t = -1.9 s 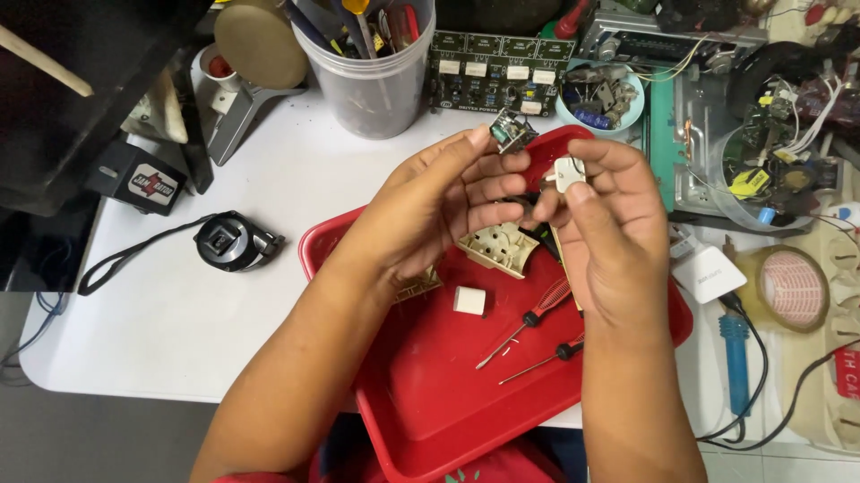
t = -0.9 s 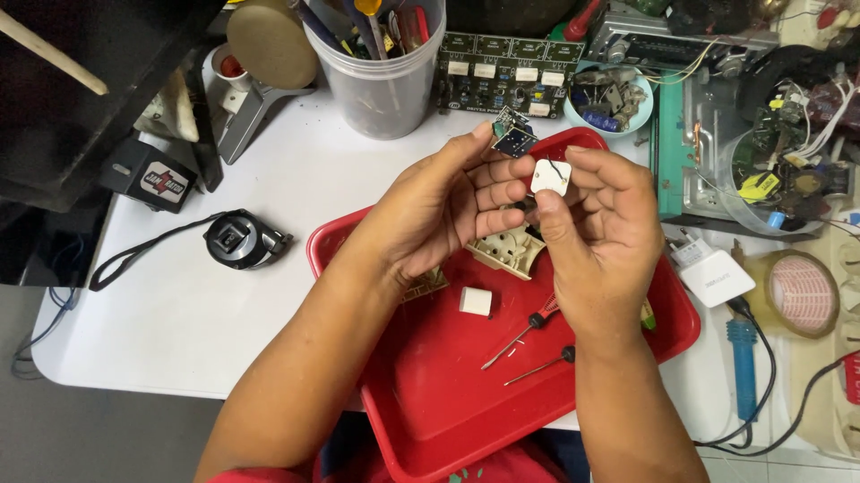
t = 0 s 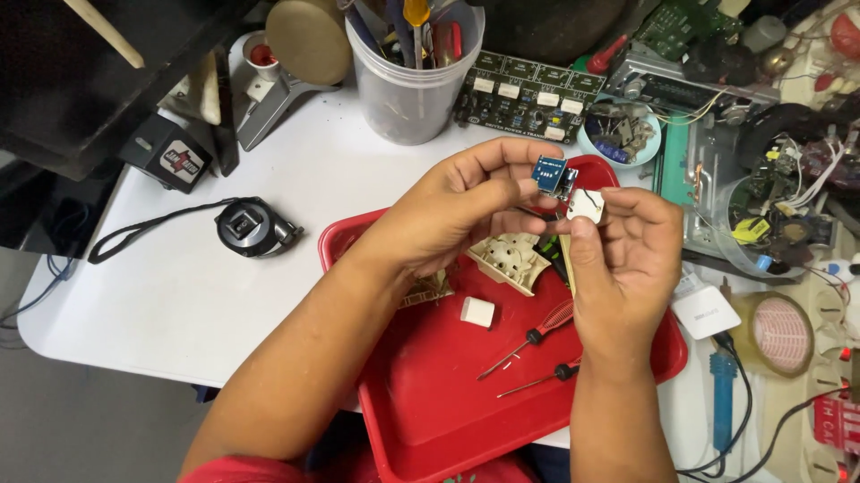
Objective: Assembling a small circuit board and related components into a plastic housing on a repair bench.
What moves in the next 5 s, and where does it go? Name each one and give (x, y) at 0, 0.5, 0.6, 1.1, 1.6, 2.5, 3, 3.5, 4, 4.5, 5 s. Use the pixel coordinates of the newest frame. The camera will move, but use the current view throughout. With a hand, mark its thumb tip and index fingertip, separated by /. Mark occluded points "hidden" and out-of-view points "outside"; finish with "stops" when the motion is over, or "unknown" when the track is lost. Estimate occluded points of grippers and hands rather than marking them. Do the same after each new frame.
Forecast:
small blue circuit board: (554, 177) (551, 181) (550, 185) (552, 188) (553, 179) (545, 195) (548, 193) (560, 186) (565, 191) (558, 177) (564, 182)
white charger cap with plug pins: (585, 205) (576, 207) (576, 207) (583, 203) (583, 198) (578, 209) (577, 202) (588, 202) (594, 201) (597, 210) (606, 201)
left hand: (534, 184)/(559, 155) (525, 191)/(561, 161) (527, 194)/(561, 164) (527, 194)/(565, 163) (531, 188)/(560, 155) (515, 200)/(565, 172) (521, 194)/(560, 168) (554, 210)/(572, 167) (556, 214)/(566, 179) (539, 182)/(575, 152) (551, 196)/(575, 150)
right hand: (579, 219)/(610, 197) (576, 222)/(588, 204) (578, 221)/(591, 204) (581, 216)/(605, 189) (582, 215)/(616, 185) (592, 224)/(600, 201) (575, 221)/(574, 207) (577, 222)/(585, 204) (571, 222)/(605, 205) (575, 226)/(631, 205) (593, 221)/(622, 187)

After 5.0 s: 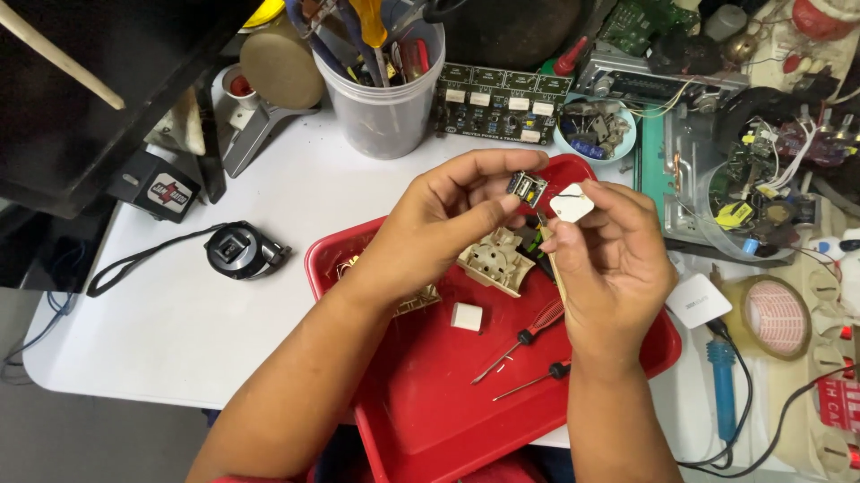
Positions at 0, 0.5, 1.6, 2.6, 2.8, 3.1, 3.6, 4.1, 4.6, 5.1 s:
small blue circuit board: (527, 188) (523, 185) (517, 184) (508, 169) (505, 171) (498, 171) (488, 181) (485, 232) (474, 230) (475, 228)
white charger cap with plug pins: (571, 203) (575, 197) (569, 195) (563, 196) (562, 198) (557, 201) (512, 221) (516, 248) stops
left hand: (514, 202)/(536, 156) (520, 212)/(532, 154) (519, 206)/(518, 146) (503, 188)/(513, 136) (505, 189)/(507, 151) (486, 165)/(487, 168) (483, 156)/(492, 174) (503, 195)/(482, 234) (492, 192)/(504, 234) (492, 188)/(508, 237)
right hand: (561, 222)/(586, 188) (572, 214)/(590, 181) (559, 212)/(587, 182) (557, 213)/(580, 185) (555, 214)/(580, 186) (551, 218)/(575, 188) (518, 230)/(508, 196) (525, 253)/(524, 188) (523, 251)/(510, 213) (521, 254)/(506, 211)

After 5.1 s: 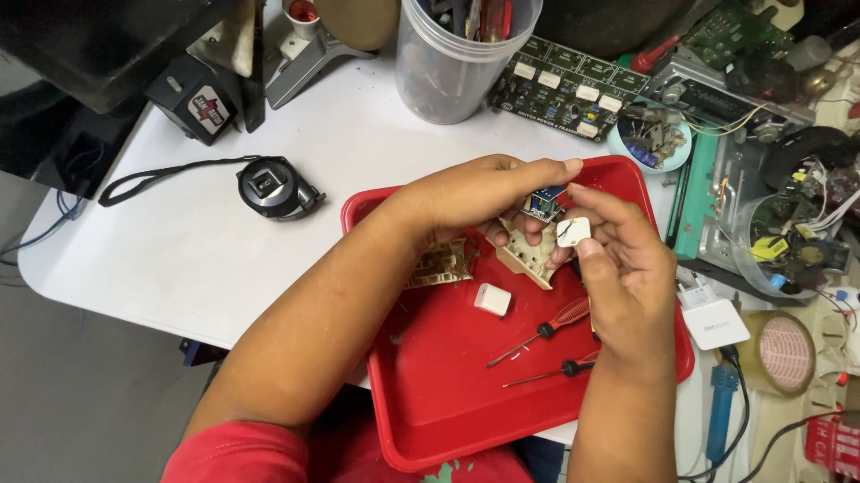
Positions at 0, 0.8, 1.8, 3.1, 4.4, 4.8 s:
small blue circuit board: (544, 203) (554, 225) (563, 213) (593, 209) (599, 200) (601, 196)
white charger cap with plug pins: (572, 232) (620, 237) (617, 239) (647, 234) (651, 226) (652, 226)
left hand: (580, 162)/(572, 219) (595, 190)/(567, 243) (582, 172)/(560, 221) (590, 240)/(605, 222) (581, 229)/(608, 186) (581, 226)/(609, 187)
right hand: (584, 238)/(574, 192) (583, 224)/(584, 219) (587, 237)/(587, 239) (620, 217)/(619, 213) (630, 215)/(624, 218) (630, 217)/(627, 217)

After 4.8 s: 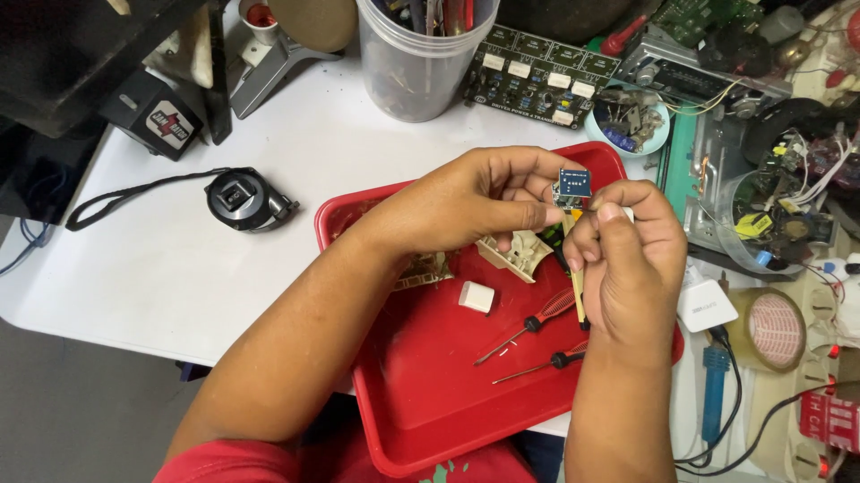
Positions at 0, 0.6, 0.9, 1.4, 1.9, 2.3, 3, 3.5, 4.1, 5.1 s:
small blue circuit board: (572, 186) (572, 172) (573, 170) (574, 166) (576, 174) (577, 175) (572, 176) (571, 179) (577, 182) (572, 176)
white charger cap with plug pins: (626, 213) (611, 227) (605, 227) (617, 227) (622, 224) (624, 222) (623, 221) (617, 222) (633, 223) (623, 221)
left hand: (554, 219)/(581, 176) (557, 200)/(585, 144) (557, 203)/(583, 149) (558, 201)/(583, 148) (555, 196)/(577, 157) (557, 198)/(572, 158) (554, 199)/(562, 161) (552, 197)/(561, 165) (561, 207)/(564, 178) (563, 205)/(569, 173)
right hand: (604, 205)/(601, 206) (577, 211)/(581, 208) (570, 209)/(576, 206) (585, 207)/(584, 207) (596, 203)/(596, 203) (598, 200)/(599, 200) (596, 200)/(595, 200) (586, 206)/(594, 201) (606, 198)/(607, 195) (590, 200)/(593, 198)

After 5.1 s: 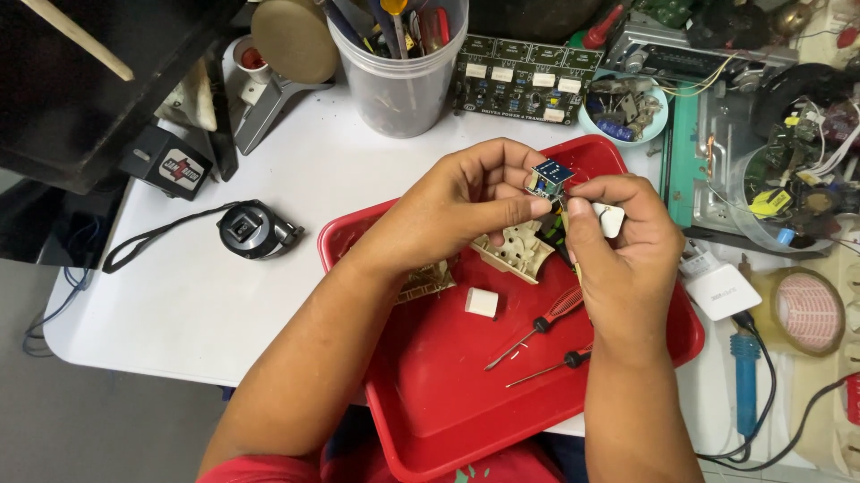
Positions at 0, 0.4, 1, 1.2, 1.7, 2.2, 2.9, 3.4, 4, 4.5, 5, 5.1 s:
small blue circuit board: (550, 180) (549, 187) (545, 181) (546, 180) (543, 189) (543, 192) (551, 176) (549, 174) (551, 172) (521, 144) (530, 169) (533, 166)
white charger cap with plug pins: (609, 219) (606, 216) (612, 217) (611, 217) (599, 214) (602, 214) (596, 219) (600, 218) (604, 218) (628, 188) (609, 177) (634, 172)
left hand: (543, 209)/(548, 176) (540, 210)/(543, 176) (538, 204)/(536, 173) (538, 205)/(537, 171) (524, 199)/(540, 170) (522, 202)/(540, 175) (551, 201)/(540, 174) (548, 192)/(539, 174) (543, 191)/(547, 180) (517, 166)/(516, 151) (520, 188)/(524, 159) (526, 188)/(525, 162)
right hand: (574, 200)/(577, 199) (574, 200)/(573, 199) (576, 197)/(575, 204) (576, 200)/(573, 205) (569, 197)/(568, 192) (569, 195)/(567, 193) (568, 197)/(561, 204) (573, 199)/(564, 204) (577, 196)/(569, 202) (611, 203)/(634, 179) (628, 182)/(637, 160) (650, 178)/(661, 157)

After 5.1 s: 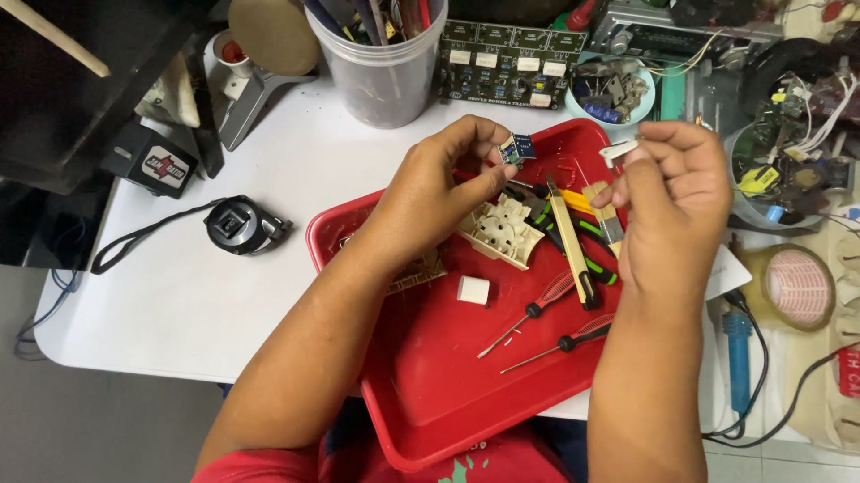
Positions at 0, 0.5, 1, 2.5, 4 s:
small blue circuit board: (516, 149) (570, 153) (587, 156) (601, 195) (601, 195)
white charger cap with plug pins: (618, 152) (638, 160) (624, 169) (618, 209) (618, 209)
white cube charger housing: (473, 290) (473, 290) (473, 290) (473, 290) (508, 284)
red plastic tray: (494, 299) (494, 299) (494, 299) (489, 279) (496, 282)
left hand: (511, 171)/(509, 146) (550, 170)/(552, 144) (562, 160)/(572, 140) (459, 353)/(447, 330) (494, 297)/(514, 297)
right hand: (635, 157)/(645, 136) (646, 162)/(638, 138) (626, 162)/(619, 151) (617, 312)/(611, 304) (510, 309)/(526, 263)

